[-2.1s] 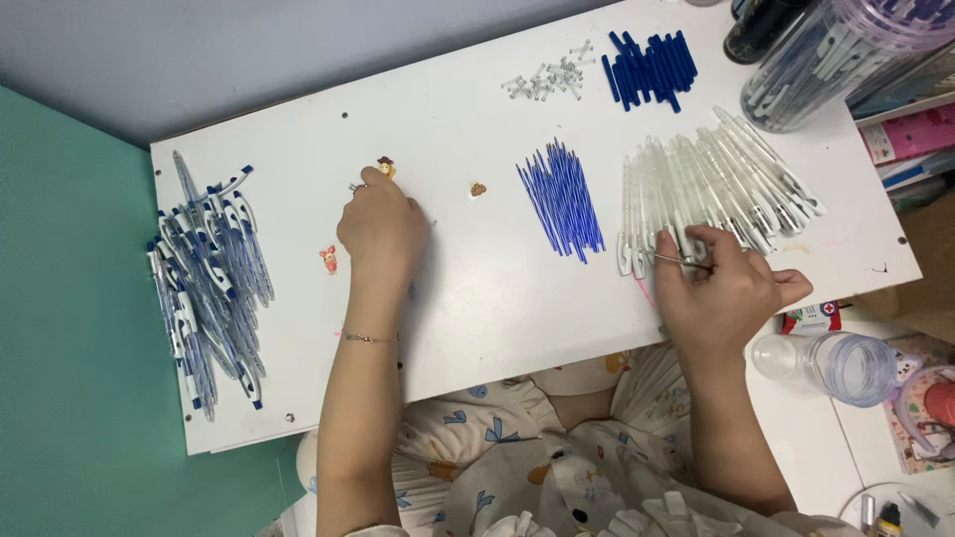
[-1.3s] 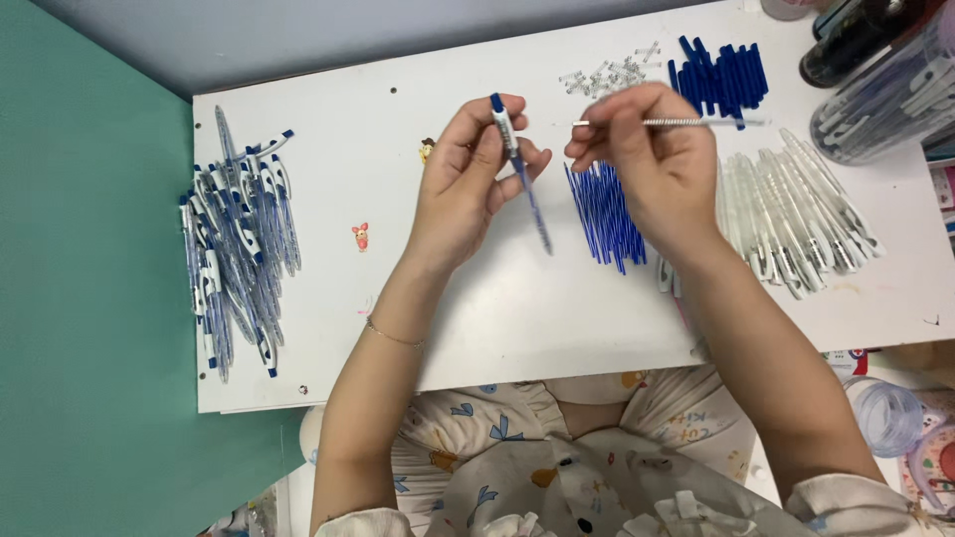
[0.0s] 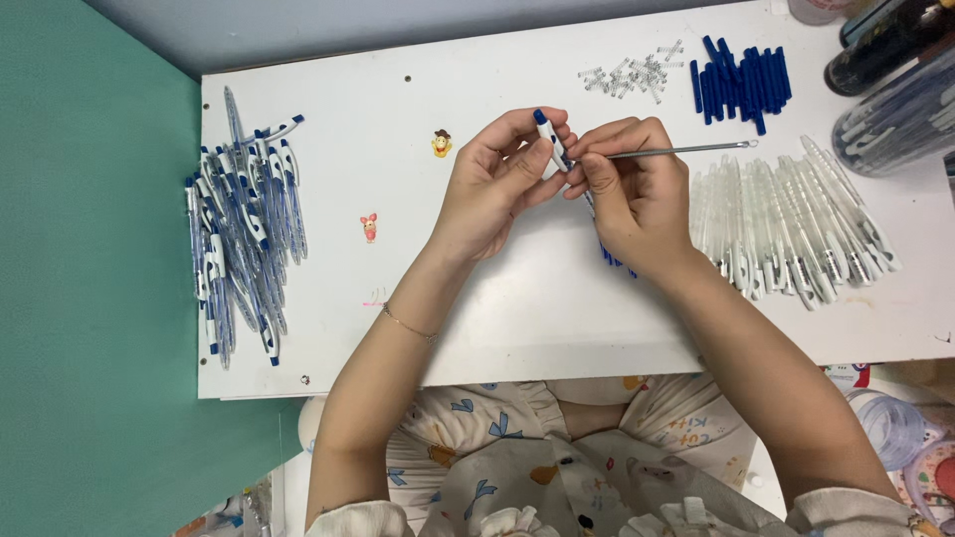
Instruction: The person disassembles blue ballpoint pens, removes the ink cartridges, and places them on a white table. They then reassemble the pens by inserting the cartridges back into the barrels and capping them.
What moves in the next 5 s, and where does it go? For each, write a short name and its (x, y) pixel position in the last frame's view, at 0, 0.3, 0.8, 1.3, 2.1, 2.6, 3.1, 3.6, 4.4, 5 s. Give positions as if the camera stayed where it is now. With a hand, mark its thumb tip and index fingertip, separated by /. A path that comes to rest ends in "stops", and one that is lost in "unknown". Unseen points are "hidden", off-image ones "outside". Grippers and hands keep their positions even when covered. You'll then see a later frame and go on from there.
thin metal pick tool: (667, 151) (671, 151) hidden hidden hidden hidden (751, 158) hidden hidden hidden
clear pen with white clip: (573, 176) (574, 175) (551, 151) (538, 154) (560, 160) (579, 137) (708, 81) (746, 139) (709, 200) (683, 243)
blue pen plunger: (539, 116) (543, 123) (576, 125) (670, 104) (756, 103) hidden hidden hidden hidden hidden
blue ink refill: hidden hidden hidden hidden hidden hidden (585, 143) (615, 131) (605, 124) (637, 168)
left hand: (550, 139)/(564, 116) (554, 144)/(567, 124) (550, 139)/(573, 107) (542, 145)/(552, 148) (566, 165)/(576, 155) (510, 120)/(515, 108) (567, 158)/(579, 145) (564, 158)/(567, 153) (581, 180)/(572, 172) (626, 221)/(616, 217)
right hand: (588, 151)/(592, 154) (595, 150)/(600, 157) (623, 126)/(601, 111) (727, 51)/(704, 92) (746, 89)/(759, 99) (608, 163)/(589, 109) (711, 64)/(692, 71) (733, 125)/(745, 111) (684, 242)/(710, 216) (655, 111)/(651, 125)

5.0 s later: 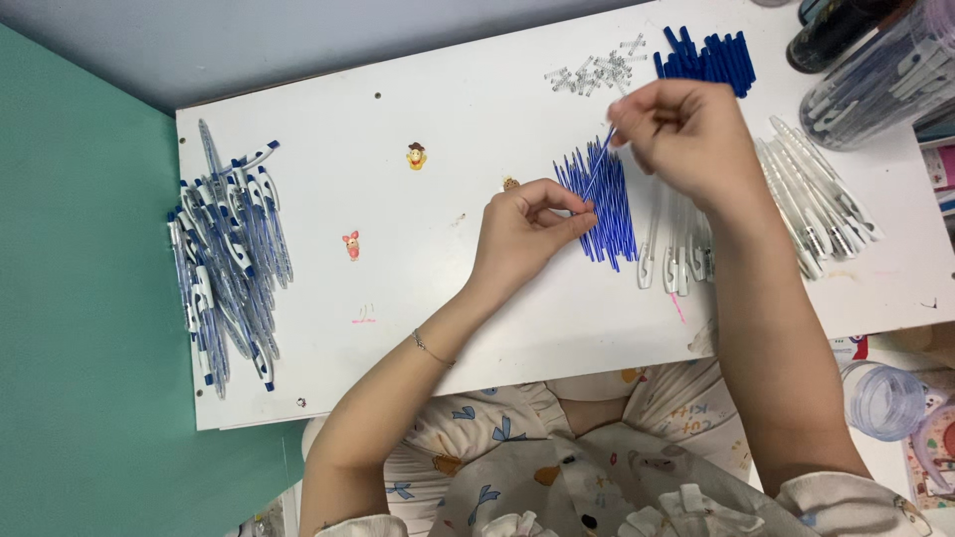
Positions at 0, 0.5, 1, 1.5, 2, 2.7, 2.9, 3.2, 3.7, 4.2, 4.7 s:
thin metal pick tool: hidden hidden hidden (672, 290) (672, 281) (711, 242) (825, 247) (795, 233) (750, 213) (765, 206) (669, 106)
clear pen with white clip: (651, 239) (651, 239) (651, 239) (669, 227) (671, 227) (671, 231) (671, 231) hidden hidden hidden hidden
blue ink refill: (600, 164) (575, 200) hidden hidden hidden hidden hidden hidden hidden hidden hidden
clear pen with white clip: hidden hidden hidden hidden hidden hidden hidden hidden (259, 157) (271, 120) (515, 149)
blue pen plunger: hidden hidden hidden hidden hidden hidden hidden hidden (246, 140) (255, 91) (509, 71)
pile of clear pen barrels: (783, 201) (783, 201) (783, 201) (783, 201) (783, 201) (783, 201) (783, 201) (771, 206) (765, 197) (767, 200) (723, 222)
left hand: (595, 217)/(584, 214) (570, 219)/(566, 225) (512, 170)/(489, 166) (302, 186)/(246, 177) (285, 191)/(229, 178) (277, 198)/(239, 192) (275, 199)/(236, 189) (260, 191)/(215, 182) (265, 180)/(229, 175) (269, 143)/(264, 140) (518, 148)/(529, 116)
right hand: (611, 107)/(609, 121) (608, 67)/(624, 87) (629, 221)/(665, 204) (660, 260)/(667, 243) (660, 260)/(697, 229) (681, 243)/(721, 216) (821, 191)/(829, 248) (668, 228)/(759, 222) (659, 230)/(771, 213) (725, 193)/(791, 202) (751, 11)/(600, 103)

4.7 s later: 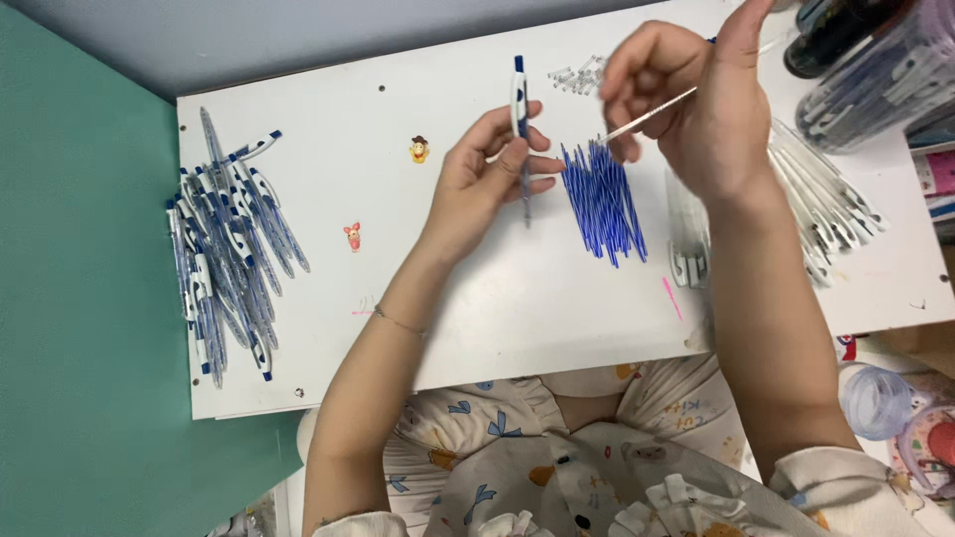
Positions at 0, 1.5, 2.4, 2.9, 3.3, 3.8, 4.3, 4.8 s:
thin metal pick tool: (679, 98) (668, 110) (702, 37) (713, 13) (577, 167) (560, 189) (574, 182) (600, 199)
clear pen with white clip: (522, 142) (559, 154) (533, 148) (508, 159) (482, 152) (484, 163) (460, 144) (481, 152)
blue pen plunger: (519, 64) (547, 87) (726, 37) hidden hidden hidden hidden hidden
left hand: (525, 140)/(536, 110) (565, 182)/(566, 139) (520, 167)/(550, 137) (513, 167)/(533, 153) (513, 157)/(521, 159) (519, 169)/(513, 182) (497, 169)/(505, 129) (503, 165)/(498, 156)
right hand: (763, 4)/(609, 96) (618, 111)/(617, 120) (709, 35)/(727, 36) (694, 45)/(723, 49) (569, 185)/(560, 161) (543, 198)/(538, 188) (559, 198)/(558, 197) (596, 210)/(626, 229)

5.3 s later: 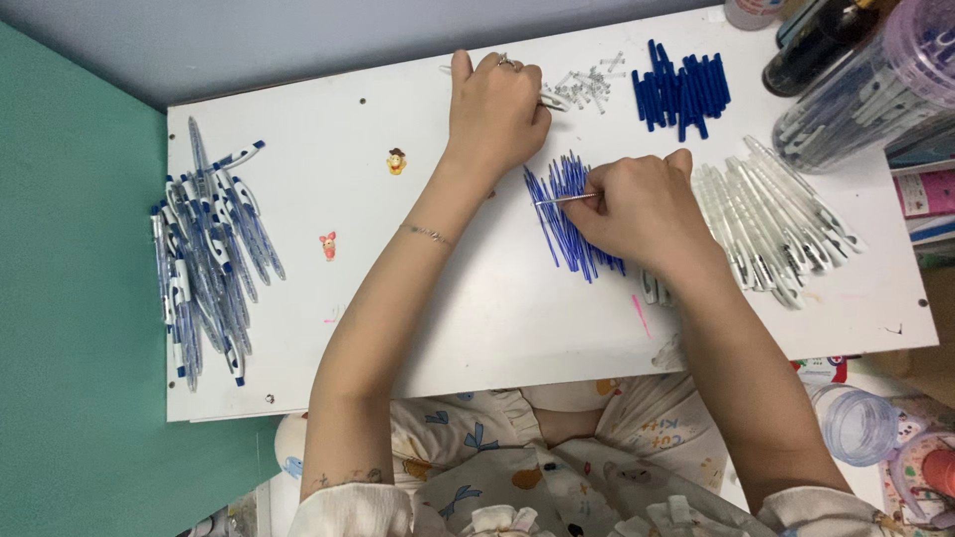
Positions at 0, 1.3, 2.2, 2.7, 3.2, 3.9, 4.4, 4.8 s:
thin metal pick tool: (575, 197) (865, 106) (831, 108) (811, 114) (809, 114) (731, 135) (669, 153) (617, 181)
clear pen with white clip: (510, 87) (659, 244) (648, 240) (648, 240) (648, 240) (648, 240) hidden hidden
clear pen with white clip: hidden hidden hidden hidden hidden (397, 228) (580, 190) (494, 196)
small bunch of blue pens: hidden hidden hidden hidden (221, 292) (374, 244) stops
left hand: (529, 106)/(522, 102) (659, 234)/(681, 227) (281, 222)/(210, 216) (258, 234)/(211, 238) (223, 276)/(231, 271) (361, 284)/(367, 277) (531, 209)/(545, 175) (467, 182)/(485, 176)
right hand: (567, 200)/(598, 223) (896, 19)/(882, 117) (849, 29)/(836, 113) (823, 34)/(817, 122) (822, 27)/(816, 112) (833, 42)/(802, 44) (757, 123)/(669, 124) (570, 180)/(564, 166)

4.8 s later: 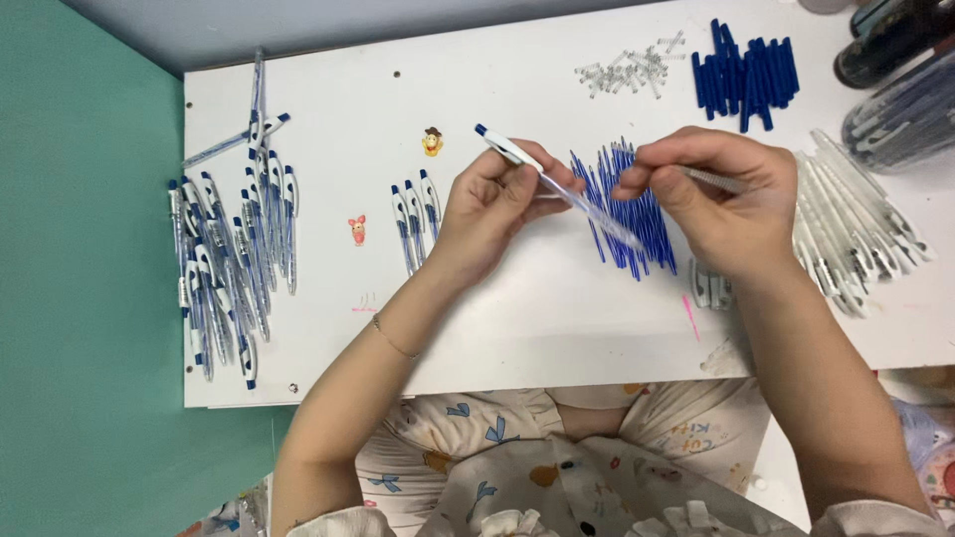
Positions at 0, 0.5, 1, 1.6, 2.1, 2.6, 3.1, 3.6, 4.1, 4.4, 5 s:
thin metal pick tool: (709, 178) (661, 168) (667, 173) (689, 161) (740, 184) (719, 168) (749, 170) (750, 64) (734, 125) (719, 186) (793, 140)
clear pen with white clip: (560, 188) (579, 235) (580, 240) (579, 234) (578, 232) (579, 223) (581, 227) (569, 240) (573, 191) (576, 146) (663, 120)
blue pen plunger: (480, 130) (535, 156) (542, 159) (559, 157) (636, 164) (636, 163) (651, 159) (744, 56) hidden hidden hidden
left hand: (532, 171)/(549, 165) (575, 221)/(592, 185) (578, 228)/(592, 187) (582, 240)/(600, 198) (581, 235)/(608, 212) (583, 224)/(602, 199) (588, 228)/(601, 200) (578, 220)/(581, 212) (551, 186)/(536, 177) (523, 165)/(513, 148) (543, 177)/(560, 160)
right hand: (653, 174)/(643, 158) (619, 171)/(598, 182) (605, 186)/(591, 198) (650, 162)/(614, 187) (650, 145)/(656, 128) (645, 138)/(654, 127) (676, 115)/(684, 118) (743, 45)/(763, 48) (637, 155)/(624, 145) (623, 154)/(618, 132) (715, 72)/(703, 79)

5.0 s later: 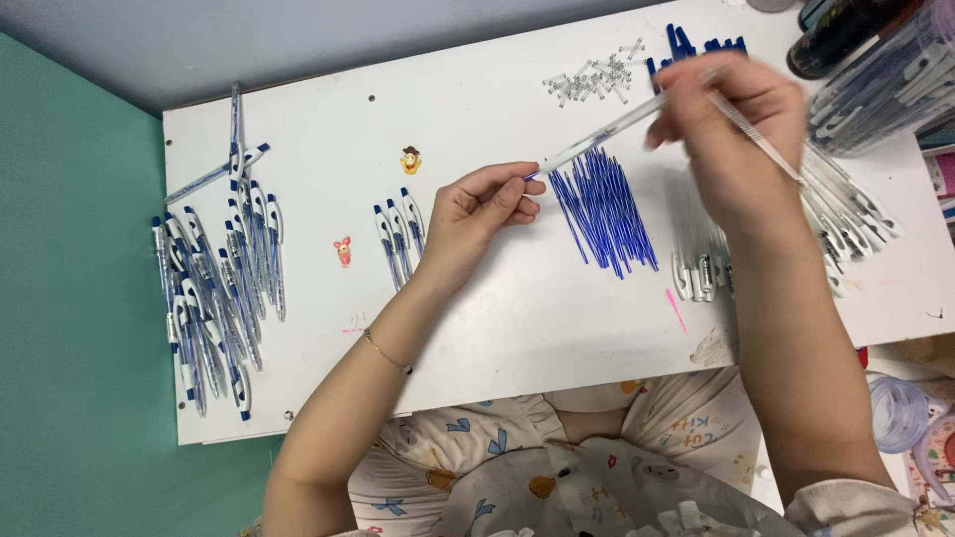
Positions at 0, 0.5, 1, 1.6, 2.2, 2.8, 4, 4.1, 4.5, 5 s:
thin metal pick tool: (749, 131) (699, 184) (751, 153) (743, 134) (732, 111) (608, 74) (642, 72) (642, 70) (638, 76) (625, 80)
clear pen with white clip: (627, 122) (660, 126) (723, 170) hidden hidden hidden hidden hidden hidden hidden
blue ink refill: (534, 175) (508, 115) (512, 144) (565, 156) (568, 179) (585, 215) hidden hidden hidden hidden
clear pen with white clip: (421, 247) (421, 247) (421, 247) (421, 247) (421, 247) (421, 247) hidden hidden (435, 248) (446, 233)
left hand: (519, 186)/(534, 169) (484, 162)/(497, 162) (509, 178)/(512, 180) (544, 208)/(562, 187) (550, 224)/(549, 221) (597, 250)/(586, 245) (406, 221)/(406, 215) (405, 216)/(403, 220) (430, 180)/(431, 198) (441, 205)/(471, 169)
right hand: (669, 74)/(660, 81) (635, 115)/(646, 122) (717, 152)/(761, 161) (718, 63)/(698, 80) (679, 66)/(690, 63) (600, 56)/(607, 55) (641, 61)/(634, 55) (647, 55)/(638, 47) (647, 59)/(630, 58) (643, 61)/(619, 54)

